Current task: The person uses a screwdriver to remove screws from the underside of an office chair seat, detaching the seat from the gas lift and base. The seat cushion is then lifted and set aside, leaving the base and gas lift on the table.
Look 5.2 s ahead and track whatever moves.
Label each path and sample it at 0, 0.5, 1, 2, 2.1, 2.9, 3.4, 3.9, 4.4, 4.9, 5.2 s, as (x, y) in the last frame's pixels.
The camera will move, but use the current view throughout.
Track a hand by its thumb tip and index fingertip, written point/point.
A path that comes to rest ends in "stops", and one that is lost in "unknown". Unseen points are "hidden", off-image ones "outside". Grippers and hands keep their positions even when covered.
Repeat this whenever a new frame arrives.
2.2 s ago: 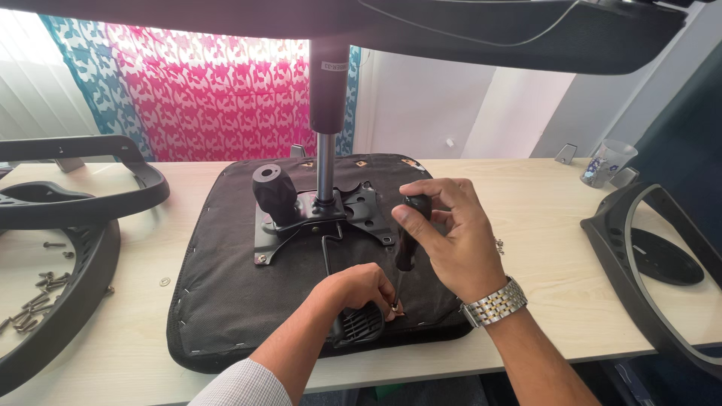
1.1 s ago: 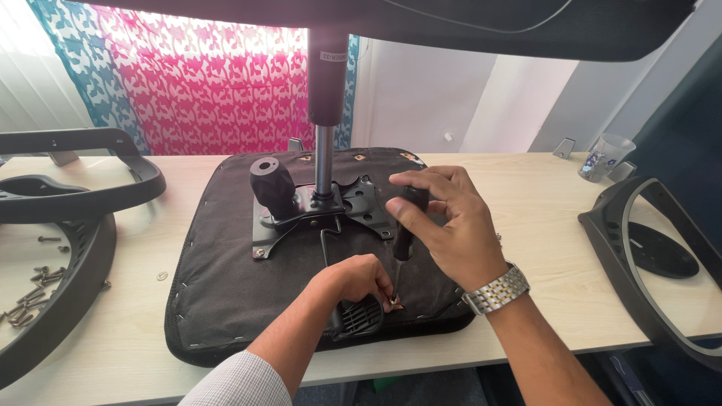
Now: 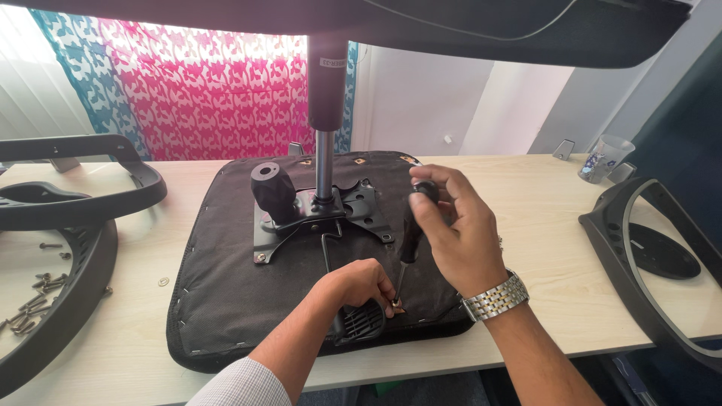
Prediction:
black-handled screwdriver: (412, 237) (417, 237) (417, 238) (415, 237) (413, 237) (404, 241) (418, 240) (356, 246) (367, 252) (376, 266) (380, 257)
small metal screw: (395, 304) (396, 305) (395, 303) (396, 304) (395, 304) (396, 305) (400, 306) hidden hidden hidden (352, 255)
left hand: (388, 314)/(394, 306) (388, 314)/(396, 306) (388, 315)/(394, 305) (387, 314)/(393, 306) (386, 314)/(393, 307) (391, 314)/(390, 305) (392, 316)/(396, 305) (390, 321)/(387, 305) (391, 323)/(380, 311) (373, 277)/(370, 277) (348, 261)/(355, 251)
right hand: (416, 198)/(414, 176) (427, 191)/(418, 179) (413, 203)/(421, 179) (421, 198)/(422, 177) (407, 206)/(420, 177) (390, 220)/(395, 185) (425, 209)/(422, 178) (386, 256)/(377, 242) (395, 274)/(395, 274) (403, 302)/(407, 295) (408, 283)/(413, 276)

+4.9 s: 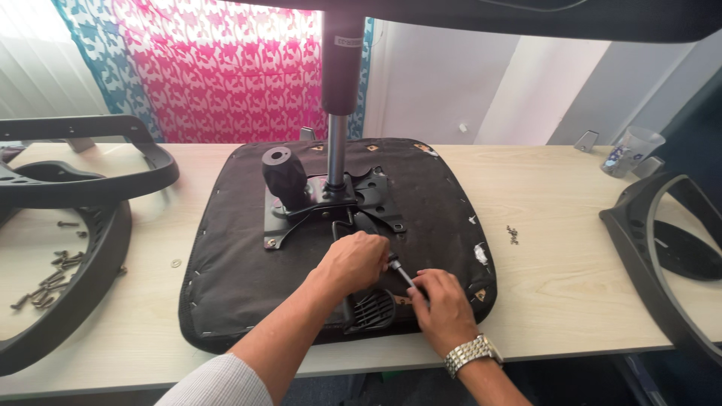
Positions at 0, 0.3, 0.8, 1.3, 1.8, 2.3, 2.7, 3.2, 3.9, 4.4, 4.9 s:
black-handled screwdriver: (385, 250) (389, 242) (374, 239) (374, 239) (374, 239) (374, 239) (374, 239) (374, 239) (398, 235) (415, 190) (336, 242)
small metal screw: hidden (361, 238) (294, 280) (193, 280) (126, 274) (56, 277) hidden hidden hidden hidden hidden
left hand: (382, 261)/(379, 261) (357, 244)/(365, 234) (288, 280)/(293, 275) (181, 293)/(202, 283) (116, 282)/(123, 276) (48, 283)/(55, 277) (58, 281)/(71, 270) (177, 265)/(186, 257) (279, 308)/(280, 297) (266, 334)/(297, 309) (293, 319)/(295, 308)
right hand: (411, 287)/(416, 280) (417, 268)/(422, 262) (293, 282)/(289, 269) (199, 293)/(204, 291) (156, 294)/(158, 287) (99, 297)/(116, 298) (149, 284)/(161, 288) (206, 234)/(214, 230) (394, 248)/(406, 234) (401, 193)/(409, 188) (316, 242)/(327, 240)

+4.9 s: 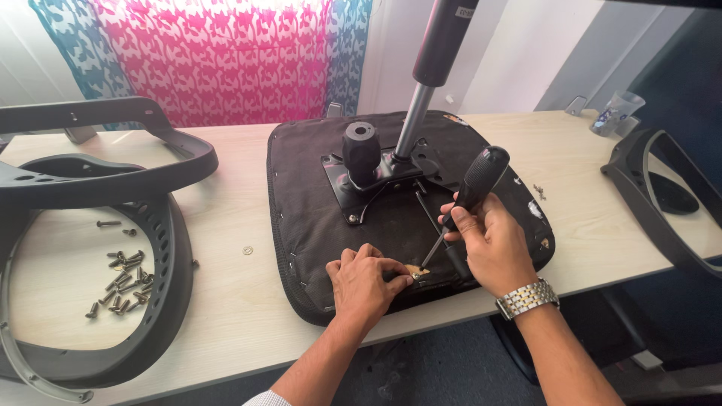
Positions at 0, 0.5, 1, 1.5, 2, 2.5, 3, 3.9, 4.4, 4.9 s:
black-handled screwdriver: (463, 205) (453, 206) (444, 216) (452, 212) (449, 218) (455, 213) stops
left hand: (410, 283)/(404, 274) (418, 278)/(413, 268) (419, 276)/(413, 272) (417, 277)/(413, 268) (418, 277)/(414, 268) (418, 275)/(414, 266) (408, 268)/(415, 266) (415, 271)/(415, 266) stops
right hand: (454, 206)/(453, 205) (446, 211)/(443, 209) (423, 220)/(433, 205) (439, 217)/(477, 151) (439, 209)/(456, 165) (455, 194)/(458, 173) (476, 178)/(459, 154) (447, 179)/(460, 166) (471, 172)/(466, 160) (459, 174)/(467, 163)

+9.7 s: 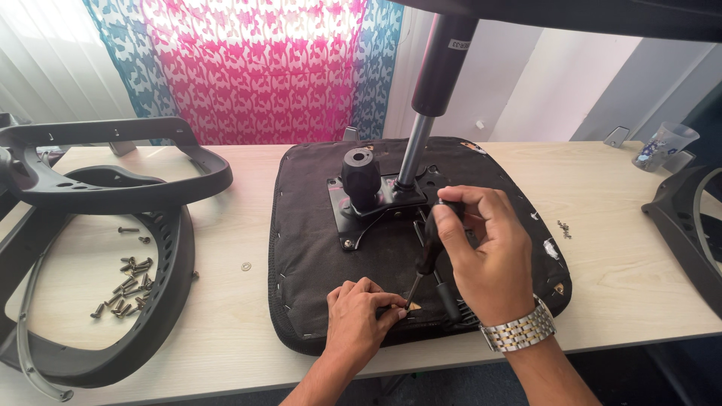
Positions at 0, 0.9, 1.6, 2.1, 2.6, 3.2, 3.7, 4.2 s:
right hand: (439, 213)/(445, 199) (452, 213)/(451, 201) (454, 205)/(448, 195) (451, 203)/(450, 196) (446, 206)/(448, 196) (440, 207)/(452, 196) (451, 201)/(450, 195) (454, 197)/(449, 185)

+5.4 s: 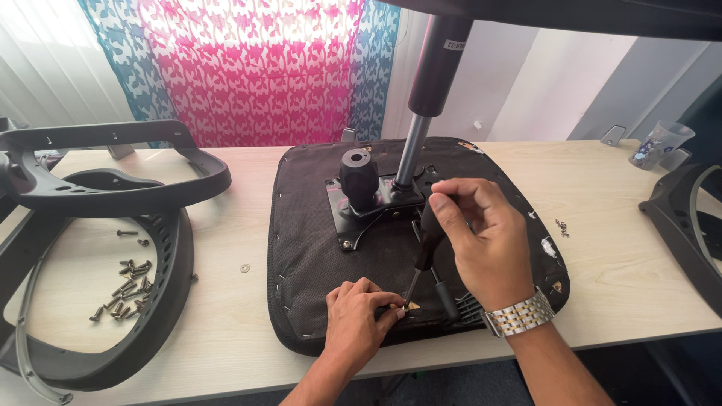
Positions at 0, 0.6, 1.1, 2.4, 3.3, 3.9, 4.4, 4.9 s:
right hand: (438, 204)/(438, 198) (440, 203)/(430, 191) (435, 195)/(432, 190) (424, 203)/(434, 193) (434, 206)/(440, 194) (443, 201)/(448, 194) (443, 210)/(441, 193) (449, 205)/(440, 196)

